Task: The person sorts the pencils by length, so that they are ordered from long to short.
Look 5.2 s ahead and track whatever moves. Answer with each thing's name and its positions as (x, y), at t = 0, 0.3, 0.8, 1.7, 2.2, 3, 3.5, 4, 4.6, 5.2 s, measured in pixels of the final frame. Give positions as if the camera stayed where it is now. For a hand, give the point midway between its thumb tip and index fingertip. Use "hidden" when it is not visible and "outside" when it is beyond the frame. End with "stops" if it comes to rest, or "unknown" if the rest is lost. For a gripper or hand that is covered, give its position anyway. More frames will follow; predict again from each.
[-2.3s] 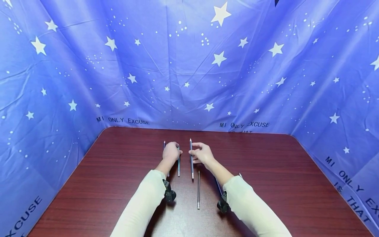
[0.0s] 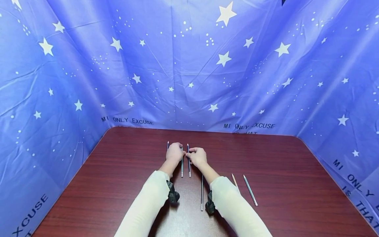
left hand: (186, 149) (186, 149) (186, 149) (187, 148) (192, 149) (198, 157) (201, 163) (203, 171) (207, 180) (208, 181)
right hand: (190, 152) (190, 153) (190, 153) (196, 149) (203, 149) (213, 156) (218, 166) (220, 176) (221, 181) (220, 182)

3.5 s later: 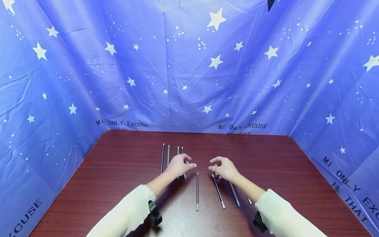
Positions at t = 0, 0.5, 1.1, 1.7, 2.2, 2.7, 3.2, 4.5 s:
dark blue pencil: (218, 190) (218, 190) (218, 191) (220, 191) (219, 190) (219, 190) (217, 185) (215, 182)
left hand: (196, 163) (198, 171) (202, 180) (203, 181) (201, 180) (201, 179) (201, 177) (198, 171)
right hand: (213, 166) (215, 176) (216, 181) (215, 182) (216, 182) (216, 181) (215, 177) (214, 172)

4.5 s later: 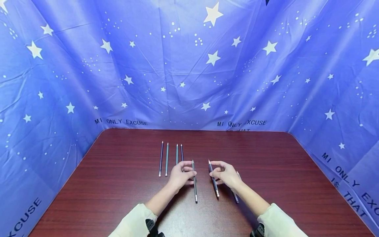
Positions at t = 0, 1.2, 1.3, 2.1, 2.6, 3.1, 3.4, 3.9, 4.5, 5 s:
black pencil: (195, 181) (194, 173) (193, 171) (193, 161) stops
dark blue pencil: (214, 179) (214, 179) (214, 179) (214, 179) (214, 179) (213, 179) (213, 179) (213, 178) (212, 171) (209, 167)
left hand: (197, 168) (196, 160) (196, 159) (194, 149) (193, 147) (193, 149) (194, 150) stops
right hand: (213, 169) (213, 169) (213, 169) (213, 169) (213, 169) (213, 170) (213, 170) (212, 168) (212, 163) (209, 159)

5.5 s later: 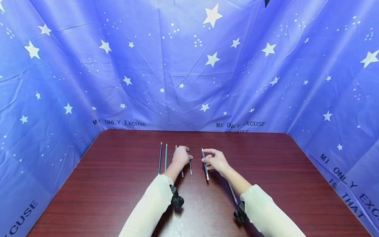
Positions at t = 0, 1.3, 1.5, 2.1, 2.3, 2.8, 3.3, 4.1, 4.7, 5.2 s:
dark blue pencil: (205, 165) (199, 159) (199, 159) (197, 161) (196, 160) (195, 159) (195, 159) (198, 164) stops
left hand: (193, 154) (194, 155) (194, 156) (194, 156) (194, 156) (194, 156) (194, 156) (194, 155) (200, 153) (212, 160)
right hand: (205, 156) (199, 152) (198, 152) (198, 154) (197, 154) (196, 155) (196, 155) (200, 152) (210, 150) (223, 154)

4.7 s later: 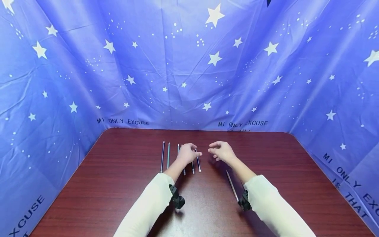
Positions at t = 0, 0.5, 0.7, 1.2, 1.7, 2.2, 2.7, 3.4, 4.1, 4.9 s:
yellow pencil: (232, 186) (232, 186) (232, 186) (232, 186) (233, 187) (229, 186) (226, 185) (225, 184) (221, 180) (218, 178)
teal pencil: (238, 173) (238, 173) (238, 173) (238, 173) (246, 184) (246, 183) (247, 183) (245, 182) (242, 178) (237, 178)
left hand: (202, 152) (213, 159) (219, 164) (230, 175) (233, 180) (233, 181) (230, 178) (230, 176) (226, 170) (221, 168)
right hand: (212, 149) (225, 153) (230, 156) (240, 167) (242, 176) (242, 179) (243, 180) (244, 179) (240, 173) (235, 171)

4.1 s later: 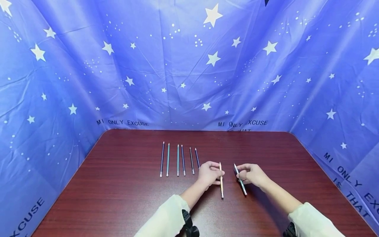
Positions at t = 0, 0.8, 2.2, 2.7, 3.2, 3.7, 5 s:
yellow pencil: (221, 180) (218, 178) (211, 167) (208, 162) (206, 159) (206, 159) (209, 161)
teal pencil: (240, 180) (235, 178) (232, 175) (231, 176) (229, 175) stops
left hand: (226, 171) (221, 168) (214, 157) (211, 153) (209, 150) (210, 151) (212, 154)
right hand: (240, 174) (235, 171) (232, 169) (232, 170) (230, 169) stops

